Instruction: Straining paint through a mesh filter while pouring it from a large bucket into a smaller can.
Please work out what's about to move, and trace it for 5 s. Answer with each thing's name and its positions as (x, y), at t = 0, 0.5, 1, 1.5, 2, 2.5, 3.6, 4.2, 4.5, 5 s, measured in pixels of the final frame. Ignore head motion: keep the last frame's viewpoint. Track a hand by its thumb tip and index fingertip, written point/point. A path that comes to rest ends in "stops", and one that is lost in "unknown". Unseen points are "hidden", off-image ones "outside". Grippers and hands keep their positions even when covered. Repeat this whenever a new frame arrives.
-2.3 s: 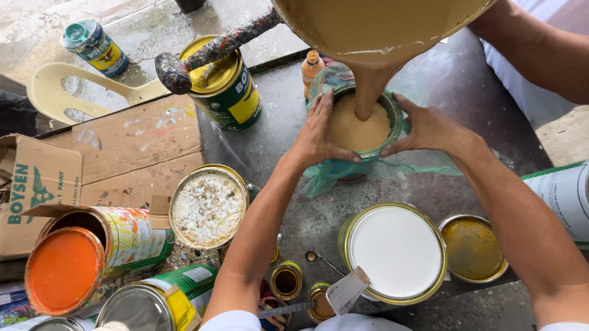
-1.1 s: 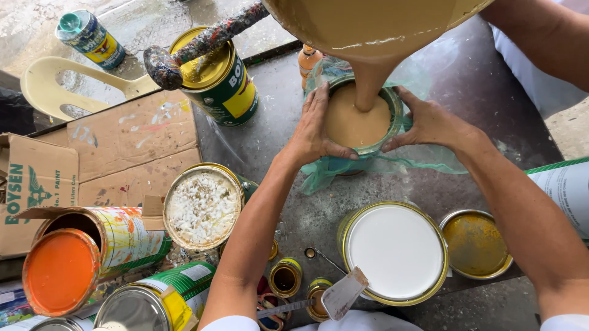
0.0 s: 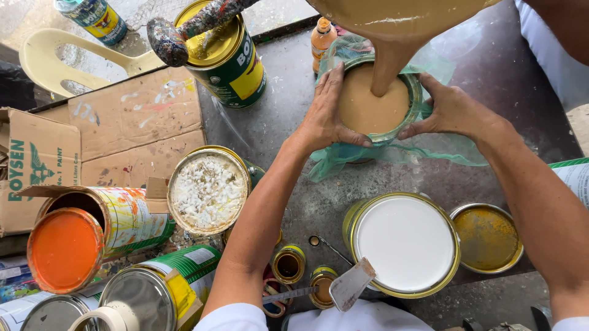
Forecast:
right hand: (400, 136)/(410, 78) (400, 137)/(409, 86) (401, 137)/(411, 88) (402, 136)/(407, 78) (401, 137)/(410, 82) (400, 137)/(409, 84) (401, 136)/(412, 84) (401, 136)/(411, 84) (401, 136)/(416, 90) (401, 136)/(415, 88)

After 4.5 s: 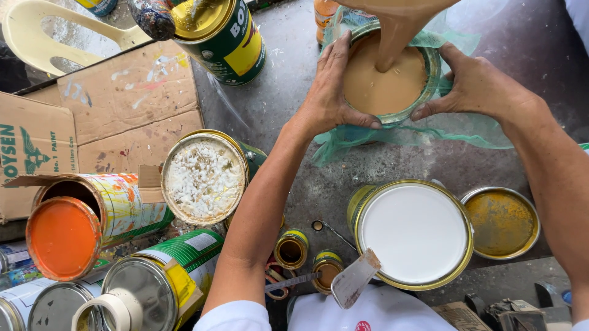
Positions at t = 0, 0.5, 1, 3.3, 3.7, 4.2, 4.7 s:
green mesh filter: (377, 134) (378, 134) (377, 133) (373, 138) (363, 140) stops
right hand: (414, 117)/(434, 62) (414, 117)/(432, 60) (415, 118)/(431, 59) (329, 82)/(304, 28) (401, 123)/(416, 58) (400, 118)/(420, 50) (391, 117)/(416, 47)

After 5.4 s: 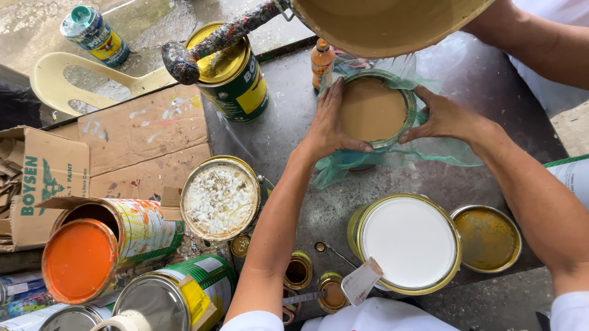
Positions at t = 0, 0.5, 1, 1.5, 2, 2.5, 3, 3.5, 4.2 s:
green mesh filter: (365, 155) (364, 155) (363, 156) (368, 155) (372, 152) (364, 151) (361, 148) (376, 149) (376, 152)
left hand: (370, 150)/(339, 79) (369, 154)/(339, 78) (368, 154)/(339, 77) (367, 157)/(340, 80) (365, 146)/(337, 79) (363, 146)/(337, 79) (365, 152)/(339, 76) (361, 156)/(333, 80) (362, 158)/(332, 82)
right hand: (400, 140)/(402, 92) (386, 139)/(402, 84) (386, 136)/(403, 83) (394, 141)/(411, 86) (407, 137)/(410, 84) (393, 135)/(389, 82) (367, 128)/(365, 83) (407, 88)/(417, 78) (406, 97)/(407, 96)

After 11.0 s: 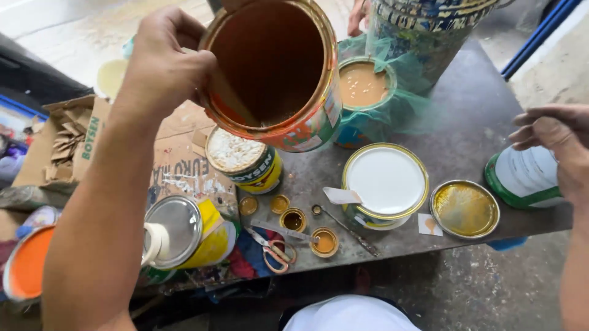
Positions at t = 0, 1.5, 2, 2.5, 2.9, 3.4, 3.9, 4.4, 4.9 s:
green mesh filter: (387, 109) (367, 128) (363, 122) (352, 127) (339, 125) (339, 125) (339, 125) (339, 125) (336, 117)
blue can of tan paint: (361, 99) (358, 97) (350, 97) (337, 105) (331, 97) stops
orange-splattered open paint can: (274, 74) hidden hidden (266, 11) (463, 41) (419, 109) (414, 106) stops
small cardboard strip: (235, 5) hidden hidden hidden outside (434, 49) (423, 33) stops
right hand: (541, 117)/(527, 110) (375, 119)/(378, 107) (357, 121)/(355, 109) (360, 124)/(356, 114) (463, 144)/(469, 139) (451, 113)/(460, 104) (451, 80)/(439, 72) (357, 80)/(368, 32) (367, 77)/(368, 70)

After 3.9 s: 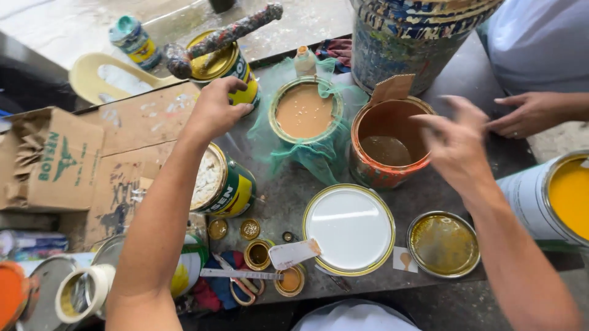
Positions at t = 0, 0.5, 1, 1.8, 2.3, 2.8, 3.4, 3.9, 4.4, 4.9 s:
green mesh filter: (308, 152) (308, 152) (306, 148) (324, 142) (302, 146) (277, 152) (287, 150) (294, 128) (290, 119) (287, 116)
small cardboard strip: (391, 89) (391, 89) (391, 89) (373, 100) hidden hidden hidden hidden hidden hidden
left hand: (250, 106)/(246, 87) (294, 80)/(263, 46) (275, 104)/(275, 99) (279, 108)/(282, 87) unknown
right hand: (427, 130)/(414, 119) (322, 118)/(337, 60) (337, 111)/(339, 102) (344, 100)/(338, 97) unknown

